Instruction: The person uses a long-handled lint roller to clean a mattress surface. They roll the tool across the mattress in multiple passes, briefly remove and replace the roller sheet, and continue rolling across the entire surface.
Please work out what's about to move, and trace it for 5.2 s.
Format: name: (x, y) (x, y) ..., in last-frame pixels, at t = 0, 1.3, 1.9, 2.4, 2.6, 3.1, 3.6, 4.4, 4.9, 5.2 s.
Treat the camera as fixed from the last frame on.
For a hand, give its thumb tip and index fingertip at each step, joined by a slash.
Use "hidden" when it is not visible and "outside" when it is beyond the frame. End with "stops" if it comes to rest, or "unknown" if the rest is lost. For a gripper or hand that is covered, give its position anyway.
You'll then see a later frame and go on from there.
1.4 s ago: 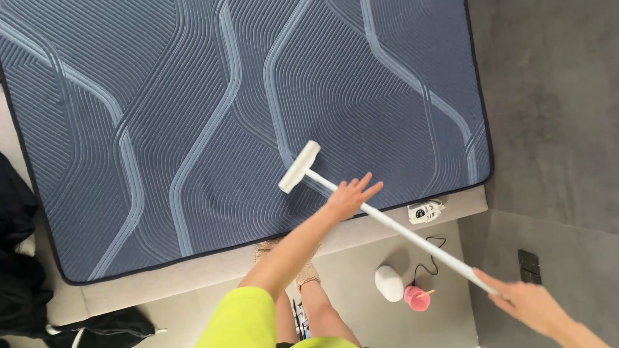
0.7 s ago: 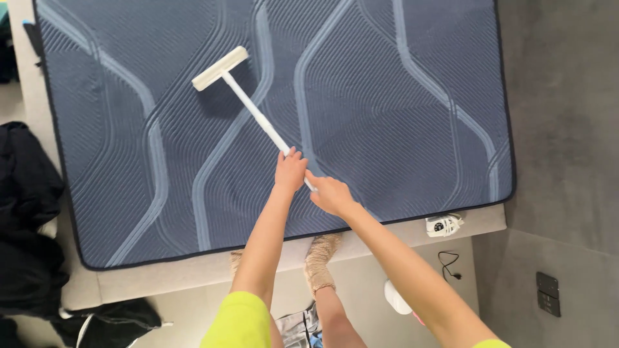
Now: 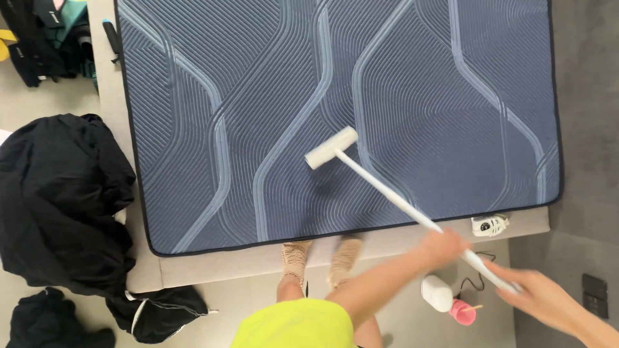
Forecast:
white long-handled lint roller: (395, 198) (355, 179) (286, 201) (254, 155) (242, 143) (317, 267) (203, 163) (209, 199) (128, 152) (113, 196)
left hand: (453, 248)/(458, 248) (403, 208)/(404, 210) (335, 252)/(334, 254) (299, 202)/(299, 205) (269, 192)/(271, 194) (375, 319)/(378, 323) (259, 196)/(266, 194) (268, 225)/(275, 222) (178, 191)/(183, 193) (169, 234)/(169, 239)
right hand: (500, 288)/(476, 260) (428, 247)/(414, 224) (325, 302)/(324, 275) (279, 241)/(282, 215) (261, 233)/(264, 206) outside/(374, 333) (248, 230)/(245, 207) (248, 271)/(246, 240) (156, 233)/(160, 208) (125, 291)/(137, 257)

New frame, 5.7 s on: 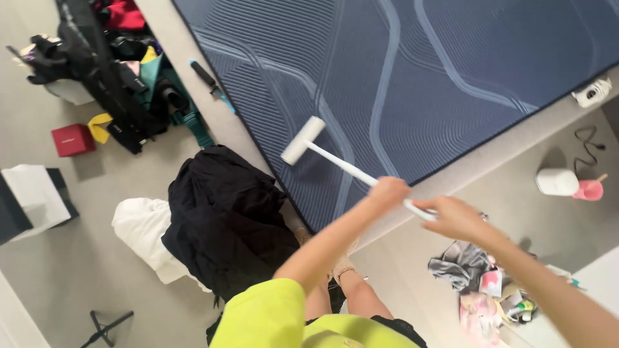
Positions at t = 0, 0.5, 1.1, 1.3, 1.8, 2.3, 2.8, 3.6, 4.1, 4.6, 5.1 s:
white long-handled lint roller: (352, 170) (342, 169) (387, 210) (341, 190) (347, 177) (293, 121) (241, 17) (274, 51) (274, 19) (328, 32) (326, 42)
left hand: (395, 195)/(397, 198) (366, 200)/(368, 203) (428, 243)/(426, 247) (371, 230)/(370, 235) (370, 217)/(372, 220) (315, 160)/(316, 162) (272, 79)/(273, 57) (298, 101)/(300, 99) (299, 69)/(305, 69) (339, 82)/(346, 79) (341, 90)/(346, 85)
right hand: (420, 227)/(409, 204) (398, 228)/(387, 206) (467, 286)/(456, 260) (396, 267)/(393, 248) (401, 248)/(391, 225) (328, 183)/(323, 162) (267, 71)/(267, 61) (302, 119)/(301, 96) (300, 70)/(299, 57) (334, 78)/(339, 71) (348, 93)/(349, 85)

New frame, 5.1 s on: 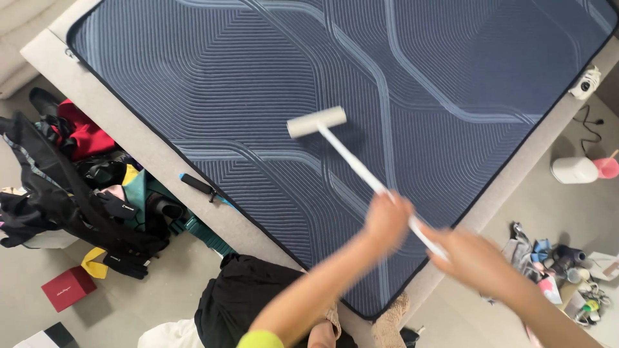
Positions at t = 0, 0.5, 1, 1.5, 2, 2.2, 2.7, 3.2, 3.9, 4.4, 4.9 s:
white long-handled lint roller: (364, 172) (373, 172) (295, 115) (359, 193) (339, 121) (325, 106) (357, 157) (357, 168) (347, 147) (462, 271) (428, 205)
left hand: (394, 216)/(398, 209) (426, 204)/(428, 208) (322, 145)/(326, 144) (403, 244)/(407, 237) (360, 161)/(366, 156) (340, 140)/(346, 137) (383, 199)/(383, 199) (387, 220)/(387, 221) (355, 185)/(360, 185) (498, 315)/(503, 321) (431, 229)/(433, 232)
right hand: (433, 256)/(420, 234) (488, 251)/(467, 221) (349, 174)/(339, 157) (449, 291)/(438, 267) (385, 193)/(380, 173) (363, 175)/(360, 153) (412, 237)/(405, 212) (414, 260)/(405, 233) (384, 232)/(380, 209) outside (502, 289)/(486, 261)

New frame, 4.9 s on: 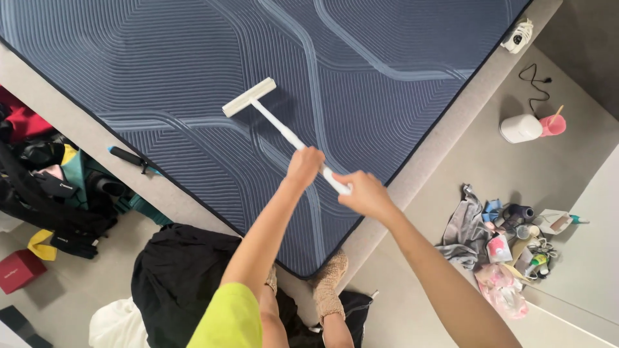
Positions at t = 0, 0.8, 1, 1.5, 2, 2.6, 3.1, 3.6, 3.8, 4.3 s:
white long-handled lint roller: (291, 137) (295, 137) (308, 155) (332, 174) (320, 146) (356, 179) (331, 139) (386, 211) (372, 180) (327, 141)
left hand: (313, 168)/(315, 171) (311, 171)/(315, 174) (329, 189)/(332, 194) (355, 208)/(356, 212) (346, 179)/(349, 186) (377, 214)/(377, 217) (346, 170)/(347, 172) (422, 243)/(422, 248) (409, 211)/(411, 215) (347, 175)/(351, 173)
right hand: (342, 204)/(334, 182) (339, 210)/(334, 188) (357, 233)/(351, 211) (393, 252)/(388, 231) (378, 230)/(372, 205) (411, 272)/(407, 241) (371, 211)/(370, 192) (479, 304)/(473, 275) (454, 259)/(448, 236) (375, 221)/(373, 198)

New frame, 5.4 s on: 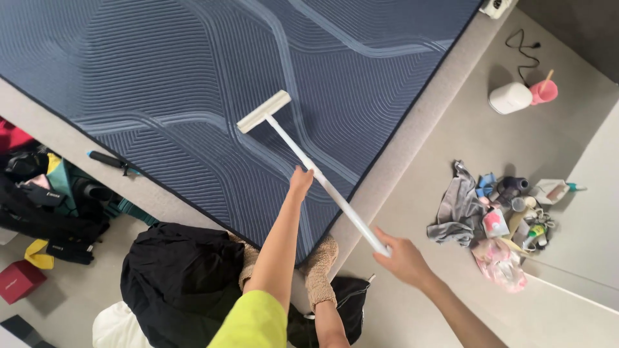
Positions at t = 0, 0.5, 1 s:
white long-handled lint roller: (311, 167) (313, 177) (190, 100)
left hand: (310, 171)/(304, 165) (294, 147)/(304, 151) (185, 97)/(212, 118)
right hand: (377, 254)/(374, 227) (393, 299)/(388, 276) (407, 188)/(404, 189)

